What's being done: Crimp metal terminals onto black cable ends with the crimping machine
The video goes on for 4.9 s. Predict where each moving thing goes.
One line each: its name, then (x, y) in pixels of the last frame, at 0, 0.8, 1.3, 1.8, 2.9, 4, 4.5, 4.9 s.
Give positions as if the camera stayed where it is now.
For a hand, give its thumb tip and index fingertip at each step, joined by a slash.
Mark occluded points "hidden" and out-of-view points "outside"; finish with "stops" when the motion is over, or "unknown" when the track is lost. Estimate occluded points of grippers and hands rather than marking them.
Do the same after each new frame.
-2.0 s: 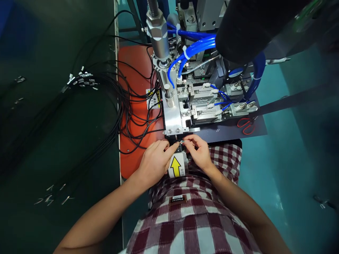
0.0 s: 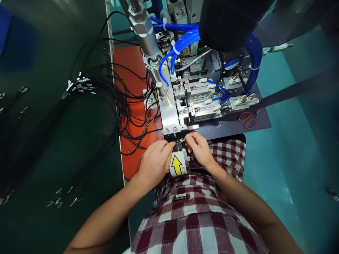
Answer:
black cable with metal connector: (128, 154) (129, 151) (131, 154) (124, 161) (116, 156) (116, 156) hidden hidden
black cable with metal connector: hidden hidden hidden hidden hidden hidden (124, 160) (144, 151)
left hand: (172, 150)/(175, 144) (173, 149)/(179, 142) (175, 150)/(180, 141) (161, 155)/(169, 144) (157, 156)/(159, 141) (138, 165)/(151, 160) (163, 167)/(169, 158) (105, 155)/(97, 141)
right hand: (186, 136)/(186, 142) (185, 136)/(184, 142) (185, 133)/(185, 142) (184, 135)/(185, 141) (202, 138)/(199, 144) (195, 157)/(194, 162) (169, 181)/(161, 184) (175, 170)/(165, 167)

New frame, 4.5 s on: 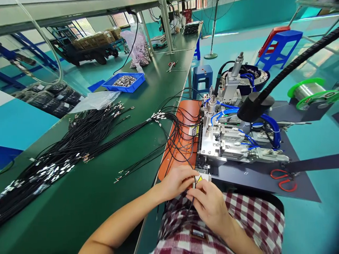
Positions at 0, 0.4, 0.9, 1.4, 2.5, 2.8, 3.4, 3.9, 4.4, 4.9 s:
black cable with metal connector: (171, 161) (187, 159) (175, 162) (174, 166) stops
left hand: (193, 178)/(199, 174) (154, 156)/(154, 145) (195, 184)/(197, 185) (208, 185)/(210, 178) (214, 176)/(211, 176) (213, 174)/(212, 179) (212, 171)/(212, 177) (213, 175)/(212, 175) (210, 173)/(208, 175) (211, 173)/(209, 175)
right hand: (194, 192)/(188, 191) (203, 180)/(196, 176) (213, 179)/(212, 180) (210, 179)/(210, 181) (219, 173)/(216, 176) (220, 172)/(216, 175) (217, 177)/(215, 175) (214, 178)/(215, 182) (209, 179)/(210, 184) (210, 179)/(211, 185)

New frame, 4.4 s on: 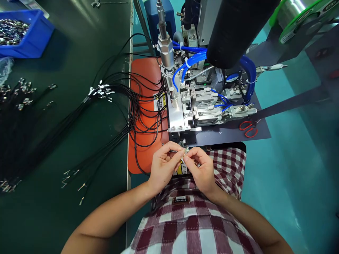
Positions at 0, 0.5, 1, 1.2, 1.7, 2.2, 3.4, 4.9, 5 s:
black cable with metal connector: (136, 159) (136, 159) (136, 159) (135, 159) (136, 159) (136, 159) (138, 159) (130, 156) (129, 155)
left hand: (185, 151)/(183, 154) (186, 151)/(185, 153) (185, 150)/(183, 153) (187, 151)/(184, 154) (187, 150)/(184, 153) (186, 152)/(183, 154) (186, 151)/(184, 154) (173, 147)/(180, 142) (173, 147)/(180, 141)
right hand: (185, 156)/(187, 161) (187, 156)/(188, 161) (187, 154)/(188, 157) (189, 152)/(189, 152) (189, 150)/(188, 153) (187, 152)/(189, 155) (189, 152)/(191, 158) (186, 138)/(189, 143) (186, 138)/(189, 143)

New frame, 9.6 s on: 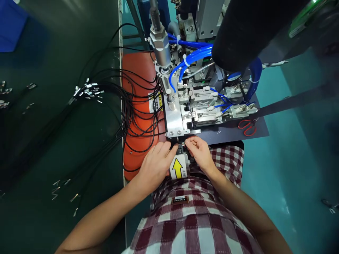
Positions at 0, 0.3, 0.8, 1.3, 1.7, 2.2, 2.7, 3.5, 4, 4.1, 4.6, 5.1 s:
black cable with metal connector: (124, 164) (124, 164) (124, 164) (124, 164) (124, 164) (124, 164) (126, 165) (126, 156) (126, 156) (126, 156) (126, 156) hidden
left hand: (170, 154)/(177, 145) (171, 155)/(179, 146) (173, 154)/(180, 145) (173, 153)/(180, 145) (174, 153)/(181, 144) (174, 153)/(182, 144) (160, 165)/(165, 149) (157, 160)/(162, 146) (156, 158)/(161, 145) (156, 158)/(161, 145) (157, 156)/(160, 142) (122, 155)/(128, 147)
right hand: (186, 139)/(187, 144) (187, 141)/(186, 147) (187, 145)/(187, 150) (188, 138)/(187, 147) (187, 140)/(187, 146) (186, 139)/(186, 146) (186, 140)/(187, 146) (200, 140)/(194, 145) (203, 147)/(199, 151) (202, 147)/(198, 151) (199, 149)/(197, 152) (209, 150)/(208, 151)

